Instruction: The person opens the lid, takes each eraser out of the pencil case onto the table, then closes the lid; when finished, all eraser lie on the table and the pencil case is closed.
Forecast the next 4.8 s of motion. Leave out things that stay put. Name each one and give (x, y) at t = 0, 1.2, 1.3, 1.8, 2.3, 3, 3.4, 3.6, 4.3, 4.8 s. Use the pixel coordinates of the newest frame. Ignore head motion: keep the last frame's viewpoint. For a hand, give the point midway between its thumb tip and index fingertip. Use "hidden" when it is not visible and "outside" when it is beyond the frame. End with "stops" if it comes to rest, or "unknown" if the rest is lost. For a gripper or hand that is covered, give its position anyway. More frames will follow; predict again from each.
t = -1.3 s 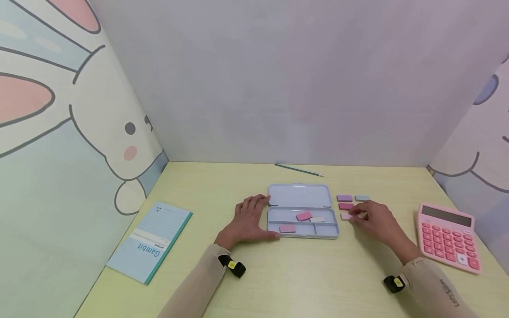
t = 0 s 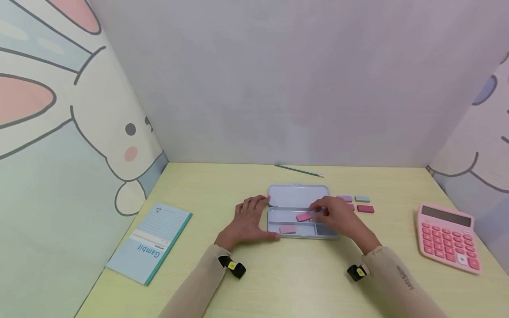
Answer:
bright pink eraser: (304, 216) (304, 217) (304, 217) (303, 217) (304, 217) (315, 215) (315, 219) (315, 220) (334, 215) (360, 214)
right hand: (313, 217) (305, 219) (306, 219) (306, 219) (306, 220) (318, 216) (317, 223) (317, 224) (335, 219) (363, 218)

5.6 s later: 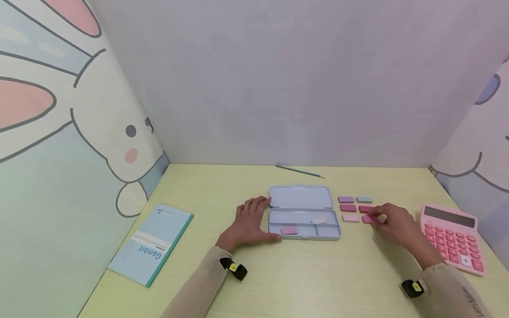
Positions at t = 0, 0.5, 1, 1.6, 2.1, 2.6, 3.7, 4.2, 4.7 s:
white eraser: (319, 221) (319, 221) (319, 221) (319, 221) (318, 221) (318, 219) (350, 220) (352, 228) (352, 228)
right hand: (376, 223) (361, 219) (338, 218) (326, 220) (324, 221) (324, 220) (359, 223) (363, 230) (359, 232)

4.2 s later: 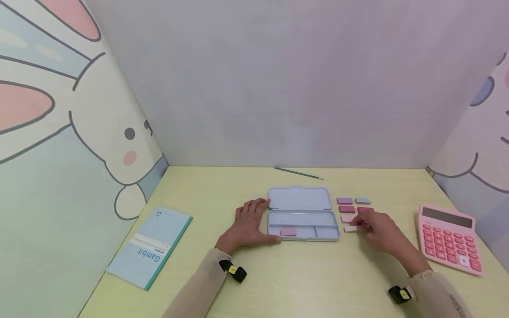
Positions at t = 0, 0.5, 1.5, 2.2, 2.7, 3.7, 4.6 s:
right hand: (362, 231) (357, 233) (348, 224) (320, 225) (302, 230) (292, 234) (292, 232)

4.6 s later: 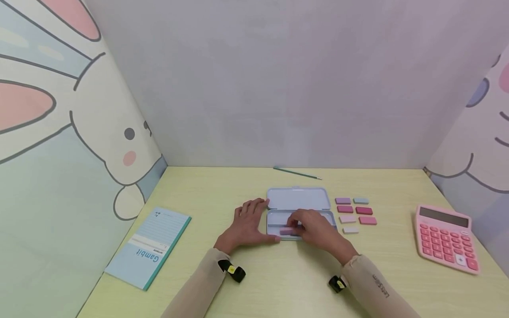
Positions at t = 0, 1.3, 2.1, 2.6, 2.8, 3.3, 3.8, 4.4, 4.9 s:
lilac-pink eraser: (286, 231) (345, 224) (370, 230) stops
right hand: (291, 232) (351, 226) (379, 235) (378, 235) (377, 234) (372, 228) (347, 208) (329, 193) (322, 190)

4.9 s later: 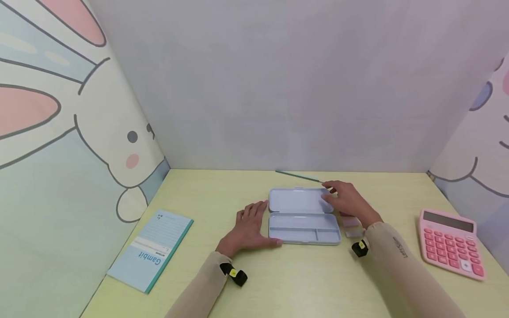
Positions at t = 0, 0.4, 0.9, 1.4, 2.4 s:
right hand: (324, 192) (326, 190) (331, 185) (335, 202) unknown

